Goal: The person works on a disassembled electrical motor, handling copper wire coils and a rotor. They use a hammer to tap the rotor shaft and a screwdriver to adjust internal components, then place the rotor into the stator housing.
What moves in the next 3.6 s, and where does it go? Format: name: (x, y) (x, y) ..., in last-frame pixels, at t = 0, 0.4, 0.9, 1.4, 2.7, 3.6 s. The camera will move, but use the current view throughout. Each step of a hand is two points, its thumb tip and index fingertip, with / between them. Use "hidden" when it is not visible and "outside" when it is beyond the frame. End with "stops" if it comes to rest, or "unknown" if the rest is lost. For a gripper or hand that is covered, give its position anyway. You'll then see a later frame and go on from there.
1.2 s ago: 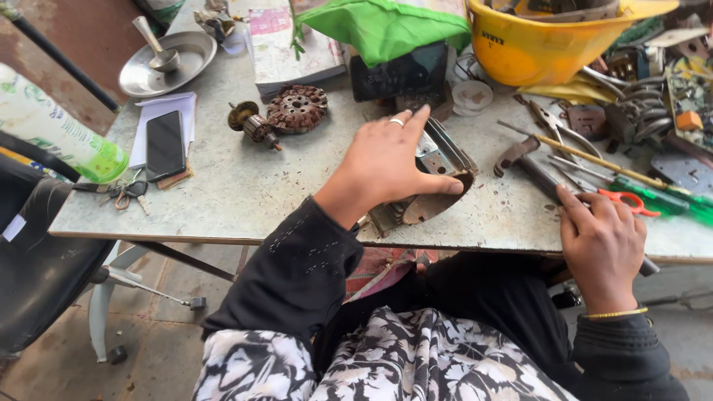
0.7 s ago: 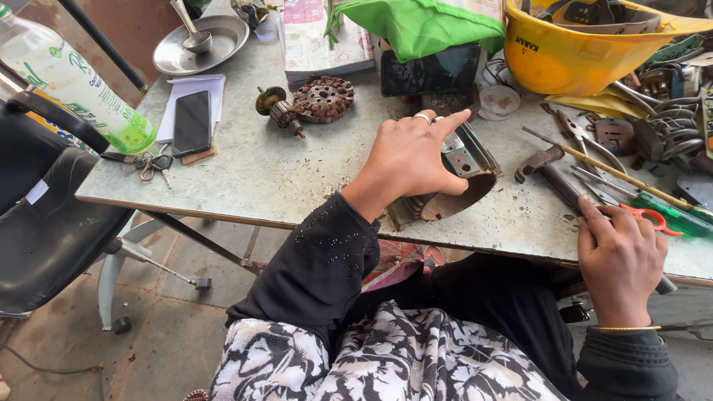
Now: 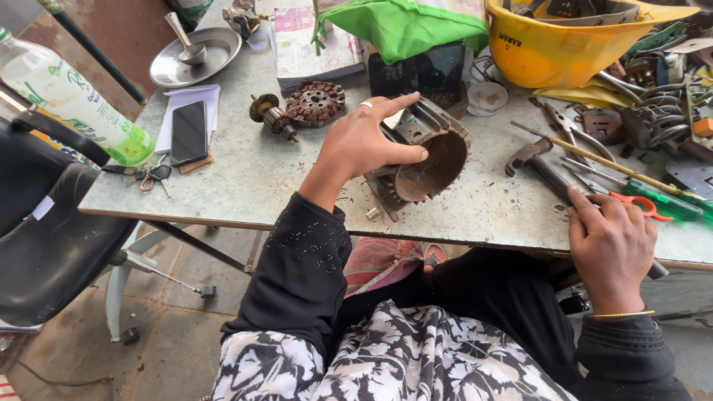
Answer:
finned metal motor housing: (419, 156) (432, 162) (432, 160) (439, 167) (404, 133) (400, 138)
left hand: (419, 160)/(415, 95) (443, 166)/(437, 101) (405, 197)/(410, 155) (493, 176)/(480, 146) (367, 100)/(372, 72) (354, 129)/(345, 97)
right hand: (577, 213)/(576, 199) (576, 211)/(577, 195) (576, 212)/(575, 196) (487, 233)/(497, 205) (458, 148)/(465, 108) (429, 165)/(439, 132)

